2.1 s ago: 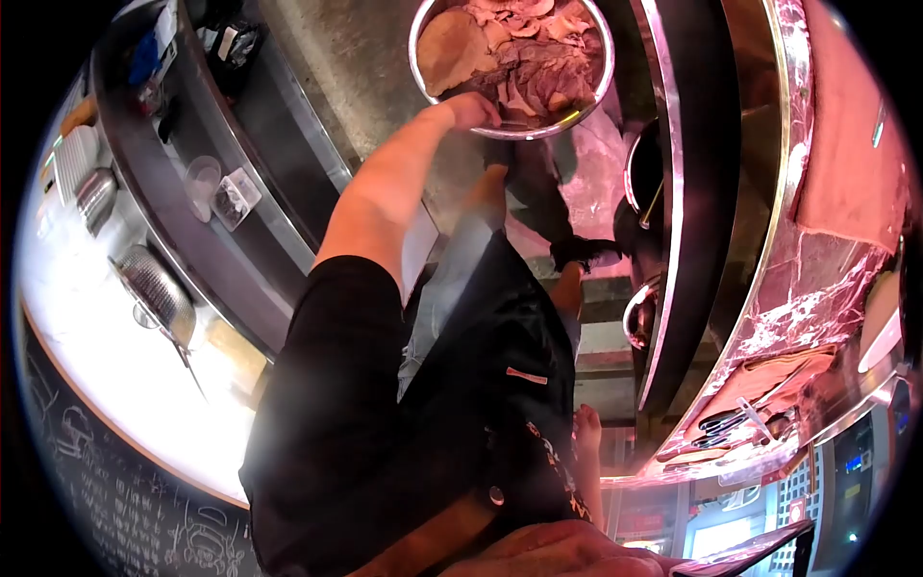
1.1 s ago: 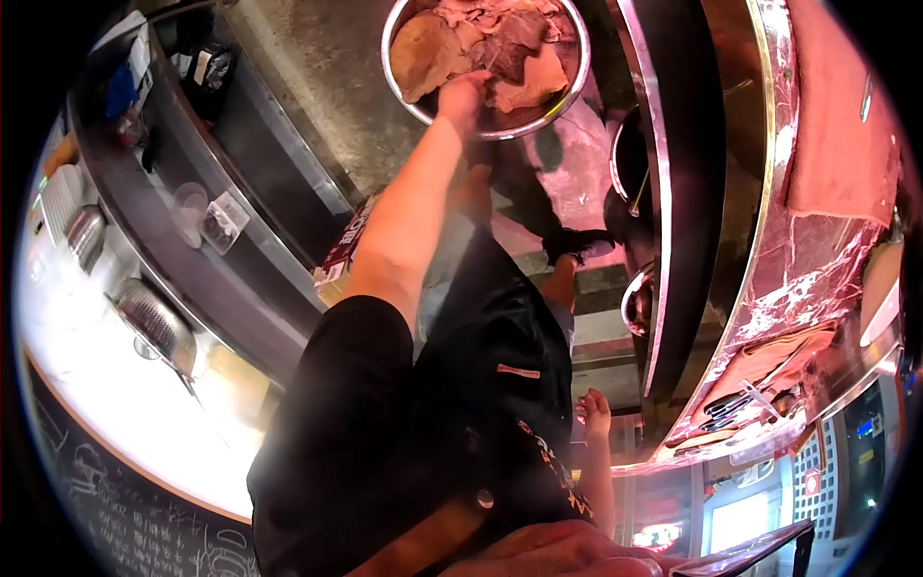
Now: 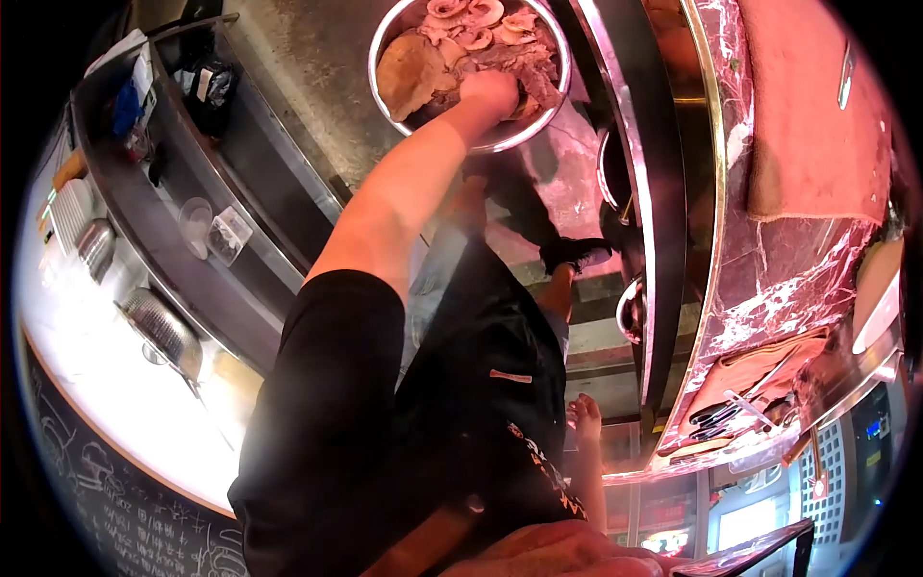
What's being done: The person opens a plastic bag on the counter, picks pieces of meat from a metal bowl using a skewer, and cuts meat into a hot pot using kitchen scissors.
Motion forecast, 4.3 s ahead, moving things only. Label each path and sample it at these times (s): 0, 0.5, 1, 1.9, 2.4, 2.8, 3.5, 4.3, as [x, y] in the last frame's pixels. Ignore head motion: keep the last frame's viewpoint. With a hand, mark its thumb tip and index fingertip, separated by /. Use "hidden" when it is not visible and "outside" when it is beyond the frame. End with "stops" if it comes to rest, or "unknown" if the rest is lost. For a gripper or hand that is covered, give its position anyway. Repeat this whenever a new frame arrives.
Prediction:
metal two-pronged skewer: [478, 109] [473, 127] [468, 148] [397, 148] [342, 193] [255, 287] [143, 362] hidden
large yellowish piece of tripe with a dangling strip: hidden [518, 110] [486, 102] [422, 116] [399, 144] [310, 205] [181, 263] hidden
left hand: [502, 97]/[498, 96] [492, 113]/[504, 112] [440, 169]/[454, 164] [378, 180]/[388, 169] [316, 236]/[328, 220] [247, 330]/[255, 305] [180, 407]/[164, 367] unknown
right hand: [578, 400]/[578, 395] [581, 398]/[582, 394] [591, 394]/[592, 389] [582, 409]/[582, 402] [587, 400]/[588, 390] [586, 391]/[586, 382] [609, 428]/[608, 419] [682, 461]/[691, 461]

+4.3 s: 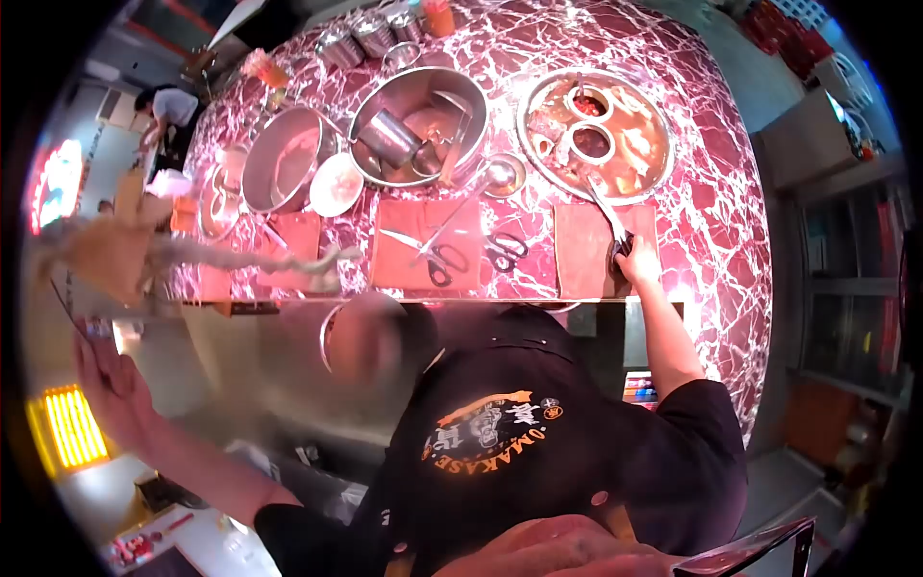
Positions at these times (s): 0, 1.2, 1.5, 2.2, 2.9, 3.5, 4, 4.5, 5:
metal two-pronged skewer: [66, 307] [600, 20] [649, 30] [635, 60] [612, 61] [618, 106] [597, 153] [618, 169] [661, 187]
black-handled kitchen scissors: [613, 226] [706, 213] [724, 155] [702, 109] [703, 135] [685, 172] [665, 179] [672, 167] [662, 156]
large yellowish piece of tripe with a dangling strip: [108, 257] [698, 16] [677, 47] [656, 73] [640, 73] [635, 103] [608, 143] [627, 153] [665, 171]
left hand: [82, 344]/[82, 312] outside [641, 33]/[643, 30] [626, 65]/[628, 64] [608, 70]/[609, 68] [610, 122]/[613, 118] [589, 179]/[591, 172] [612, 194]/[615, 189] [657, 209]/[660, 208]
right hand: [620, 256]/[635, 240] [708, 231]/[712, 216] [729, 168]/[735, 153] [712, 130]/[715, 118] [707, 150]/[713, 140] [702, 180]/[702, 174] [680, 181]/[680, 178] [690, 171]/[688, 167] [664, 150]/[651, 135]

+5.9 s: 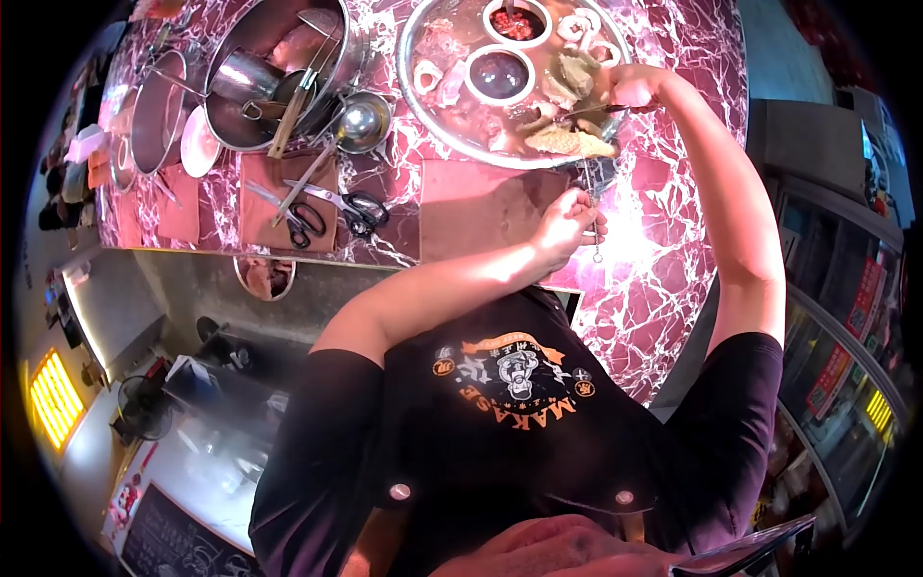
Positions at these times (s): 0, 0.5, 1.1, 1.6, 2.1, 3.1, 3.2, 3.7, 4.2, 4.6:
metal two-pronged skewer: [593, 195] [570, 187] [501, 180] [559, 116] [550, 115] [534, 114] [519, 116] [506, 126] stops
black-handled kitchen scissors: [603, 108] [612, 134] [605, 142] [607, 147] [604, 145] [601, 126] [615, 127] [599, 138] [570, 142] [595, 151]
large yellowish piece of tripe with a dangling strip: [571, 140] [558, 146] [569, 149] [593, 151] [579, 147] [586, 99] [586, 101] [582, 109] [547, 112] [540, 112]
left hand: [595, 211]/[592, 207] [571, 214]/[574, 209] [458, 189]/[471, 189] [542, 116]/[545, 112] [537, 129]/[533, 131] [513, 120]/[513, 123] [497, 125]/[497, 129] [487, 133]/[487, 142] [490, 132]/[493, 134] [484, 140]/[491, 141]
right hand: [610, 106]/[613, 102] [641, 146]/[637, 128] [630, 156]/[632, 144] [632, 160]/[636, 153] [632, 163]/[634, 152] [625, 144]/[630, 134] [644, 147]/[647, 137] [624, 151]/[626, 141] [590, 145]/[595, 141] [620, 182]/[625, 161]

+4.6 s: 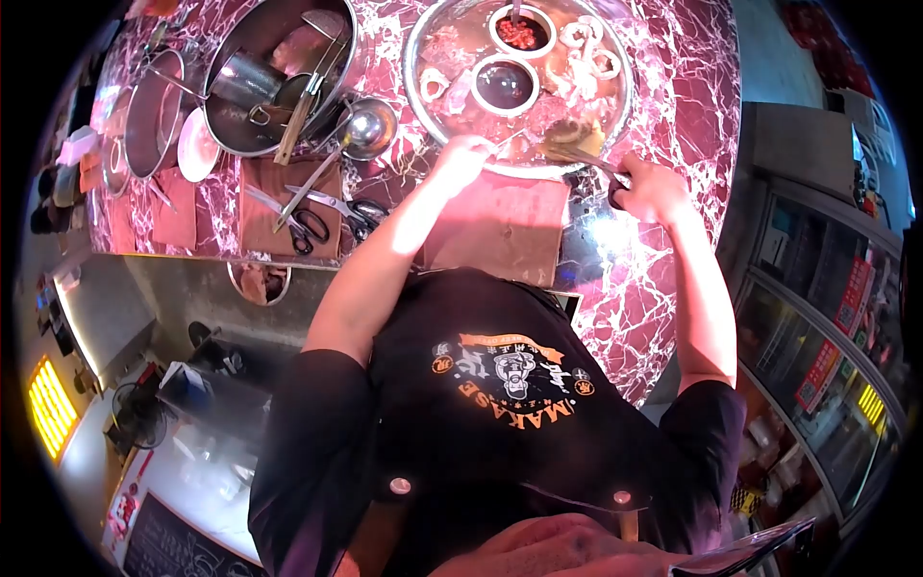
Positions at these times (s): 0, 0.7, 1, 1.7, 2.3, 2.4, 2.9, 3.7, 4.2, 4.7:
metal two-pronged skewer: [509, 138] [494, 137] [503, 153] [436, 168] [439, 152] [466, 160] [530, 141] [528, 143] [523, 142] [522, 137]
black-handled kitchen scissors: [600, 164] [597, 170] [589, 184] [542, 172] [597, 185] [602, 177] [640, 152] [642, 156] [641, 166] [619, 160]
large yellowish piece of tripe with a dangling strip: [571, 140] [597, 171] [597, 171] [597, 171] [597, 171] [597, 171] [593, 145] [588, 133] stops
left hand: [489, 149]/[496, 150] [476, 145]/[476, 143] [487, 159]/[491, 157] [417, 182]/[419, 177] [423, 167]/[427, 159] [451, 174]/[453, 165] [509, 168]/[506, 169] [515, 164]/[514, 161] [508, 157]/[510, 155] [503, 150]/[505, 146]
right hand: [623, 194]/[628, 173] [607, 201]/[618, 179] [605, 223]/[614, 193] [560, 215]/[565, 178] [618, 232]/[624, 200] [622, 206]/[622, 190] [668, 176]/[662, 167] [671, 194]/[664, 165] [668, 208]/[667, 177] [646, 172]/[639, 164]

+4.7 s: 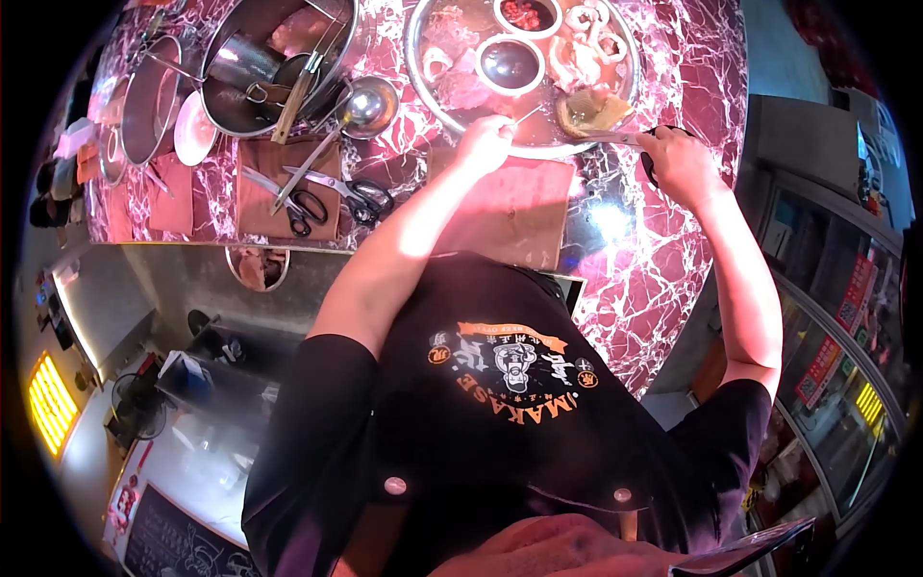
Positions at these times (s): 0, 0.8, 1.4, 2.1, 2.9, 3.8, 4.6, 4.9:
metal two-pronged skewer: [526, 117] [535, 127] [527, 116] [520, 132] [500, 122] [453, 162] [431, 172] [418, 181]
black-handled kitchen scissors: [627, 140] [613, 144] [615, 128] [613, 138] [578, 182] [640, 86] [621, 41] [600, 31]
large yellowish piece of tripe with a dangling strip: [591, 113] [559, 137] [579, 128] [577, 121] stops
left hand: [508, 129]/[510, 126] [513, 135]/[516, 134] [508, 134]/[508, 135] [497, 151]/[500, 141] [479, 135]/[484, 129] [436, 182]/[437, 173] [412, 198]/[414, 187] [403, 209]/[406, 200]
right hand: [655, 152]/[647, 145] [645, 169]/[640, 153] [645, 150]/[644, 144] [626, 176]/[634, 154] [590, 225]/[599, 198] [644, 110]/[658, 101] [630, 58]/[639, 52] [608, 37]/[615, 24]

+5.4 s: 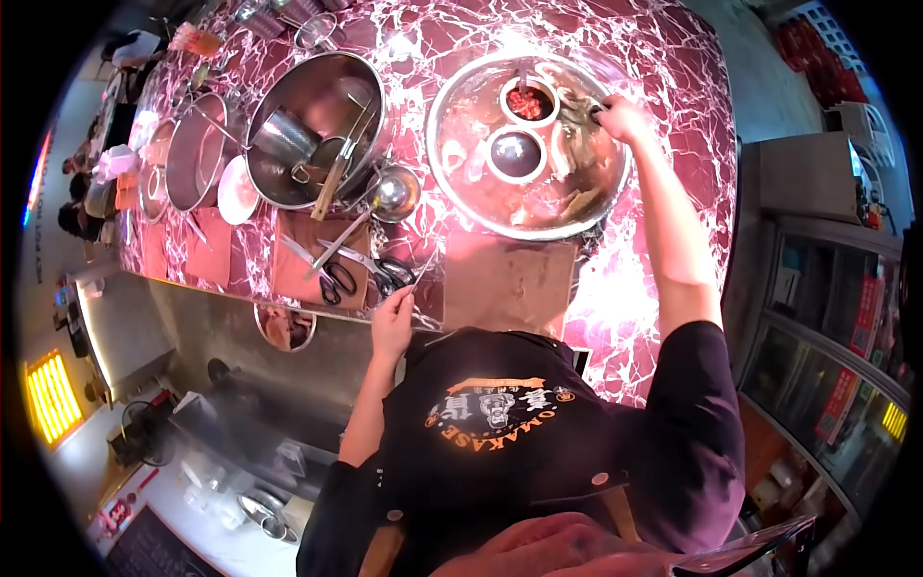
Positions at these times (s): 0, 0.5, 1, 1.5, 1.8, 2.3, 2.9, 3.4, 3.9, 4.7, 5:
metal two-pronged skewer: [424, 271] [327, 346] [338, 367] [283, 352] [284, 350] [286, 346] [289, 341] [257, 352] [438, 140] [575, 68] [570, 59]
black-handled kitchen scissors: [590, 108] [637, 152] [538, 295] [320, 343] [289, 350] [292, 340] [285, 338] [385, 324] [630, 178] [642, 120] [617, 115]
narrow strip of meat: hidden hidden hidden hidden hidden hidden [287, 326] [261, 332] [495, 102] [595, 66] [591, 61]
left hand: [410, 298]/[412, 289] [341, 370]/[344, 366] [349, 384]/[350, 381] [284, 362]/[288, 358] [284, 345]/[288, 344] [284, 335]/[288, 333] [287, 353]/[289, 348] [248, 366]/[250, 358] [401, 179]/[417, 167] [552, 68]/[558, 66] [550, 63]/[552, 64]
right hand: [596, 116]/[604, 107] [632, 157]/[629, 145] [542, 291]/[552, 270] [318, 348]/[315, 320] [289, 359]/[289, 332] [293, 350]/[292, 323] [286, 353]/[285, 325] [389, 347]/[384, 313] [623, 192]/[628, 176] [654, 150]/[657, 128] [622, 136]/[626, 121]

